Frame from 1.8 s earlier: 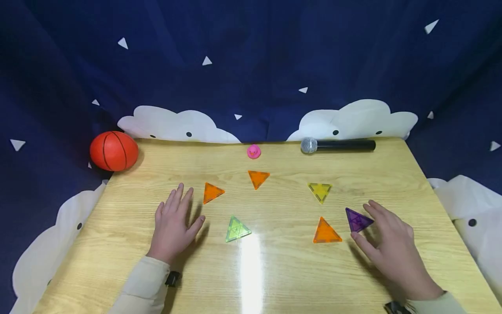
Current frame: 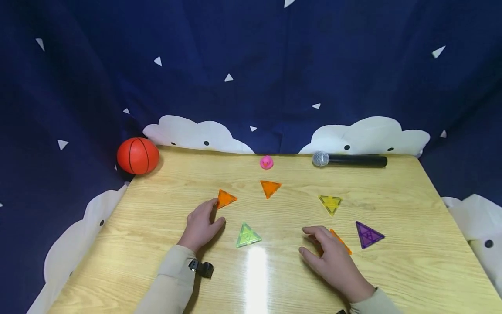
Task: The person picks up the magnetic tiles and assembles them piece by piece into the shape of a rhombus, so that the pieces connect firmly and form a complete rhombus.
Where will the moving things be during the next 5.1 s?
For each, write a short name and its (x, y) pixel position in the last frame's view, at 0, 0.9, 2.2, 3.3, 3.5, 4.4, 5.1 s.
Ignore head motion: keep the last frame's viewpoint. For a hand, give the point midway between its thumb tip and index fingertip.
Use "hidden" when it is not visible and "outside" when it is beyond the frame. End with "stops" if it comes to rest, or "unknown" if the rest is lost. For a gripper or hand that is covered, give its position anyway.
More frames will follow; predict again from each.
orange triangular magnetic tile: (225, 199) (225, 199) (229, 199) (236, 209) (238, 212) (255, 222) (259, 225)
light green triangular magnetic tile: (247, 236) (247, 236) (247, 236) (260, 243) (262, 244) (268, 244) (271, 243)
left hand: (222, 208) (223, 195) (229, 197) (235, 206) (238, 210) (254, 221) (259, 223)
right hand: (303, 239) (274, 242) (255, 239) (269, 247) (271, 249) (275, 252) (277, 251)

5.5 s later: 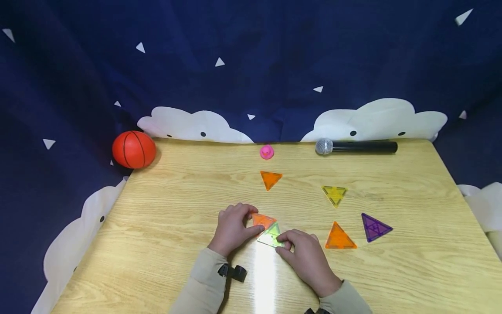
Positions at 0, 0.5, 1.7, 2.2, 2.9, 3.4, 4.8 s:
orange triangular magnetic tile: (270, 179) (270, 179) (270, 179) (270, 179) (270, 179) (269, 179) (277, 194)
right hand: (278, 245) (281, 245) (280, 239) (284, 219) (277, 190) (278, 174) (281, 196)

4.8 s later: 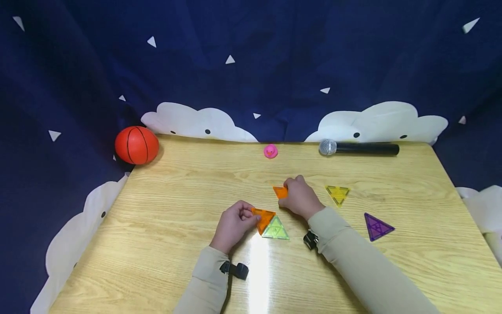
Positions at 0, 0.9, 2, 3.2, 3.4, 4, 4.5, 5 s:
orange triangular magnetic tile: (264, 218) (263, 218) (263, 217) (267, 215) (267, 215) (270, 216) (273, 220) (275, 221)
light green triangular magnetic tile: (275, 230) (275, 229) (277, 225) (278, 225) (278, 225) (276, 222) (278, 227) (285, 225)
orange triangular magnetic tile: (282, 193) (286, 208) (288, 212) (287, 215) (287, 215) (282, 217) (284, 219) (283, 215)
left hand: (259, 215) (258, 215) (259, 215) (272, 215) (273, 215) (278, 217) (282, 220) (282, 220)
right hand: (285, 195) (284, 207) (292, 216) (288, 219) (288, 219) (284, 221) (284, 221) (288, 215)

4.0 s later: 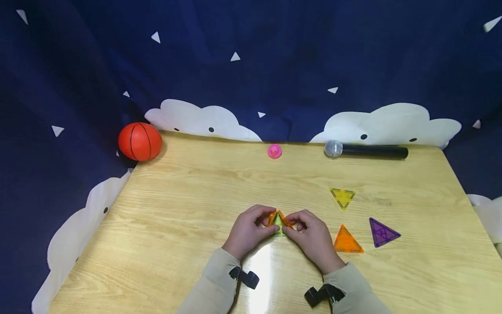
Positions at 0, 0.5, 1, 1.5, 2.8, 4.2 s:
orange triangular magnetic tile: (272, 218) (275, 222) (277, 223) (275, 212) (274, 208) (274, 208)
light green triangular magnetic tile: (278, 224) (280, 229) (287, 228) (287, 214) (286, 208) (286, 208)
orange triangular magnetic tile: (285, 219) (286, 222) (285, 217) (282, 206) (282, 200) (282, 200)
left hand: (280, 219) (285, 222) (284, 222) (282, 212) (320, 228) (347, 237)
right hand: (286, 224) (286, 223) (291, 217) (304, 211) (366, 219) (396, 233)

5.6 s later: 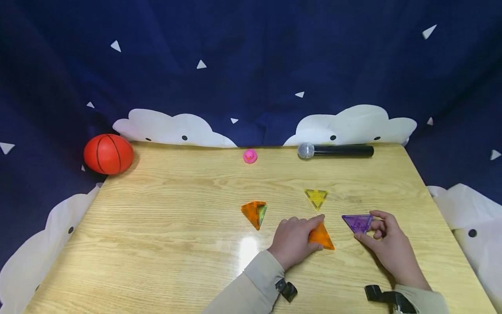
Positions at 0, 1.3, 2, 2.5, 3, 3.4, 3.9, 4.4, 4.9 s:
orange triangular magnetic tile: (321, 238) (320, 236) (320, 234) (325, 236) (335, 240) stops
purple triangular magnetic tile: (358, 223) (337, 223) (335, 229) (340, 230) (347, 230) stops
left hand: (326, 232) (320, 230) (319, 228) (322, 231) (329, 223) (325, 209) (322, 197) (318, 193) (319, 198)
right hand: (365, 222) (348, 222) (341, 230) (341, 228) (349, 227) stops

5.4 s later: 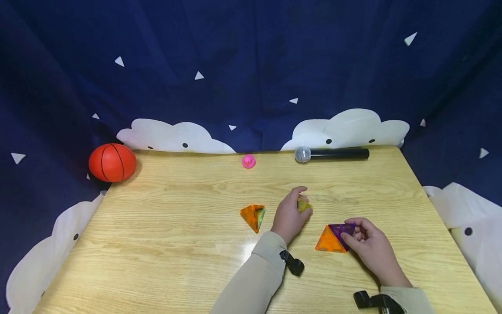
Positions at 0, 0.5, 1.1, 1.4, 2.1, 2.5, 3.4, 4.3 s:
yellow triangular magnetic tile: (304, 206) (308, 219) (307, 225) (307, 229) (309, 232) (310, 234) (310, 243) (313, 235)
left hand: (311, 199) (316, 218) (316, 230) (317, 231) (318, 233) (318, 234) (312, 238) (311, 228)

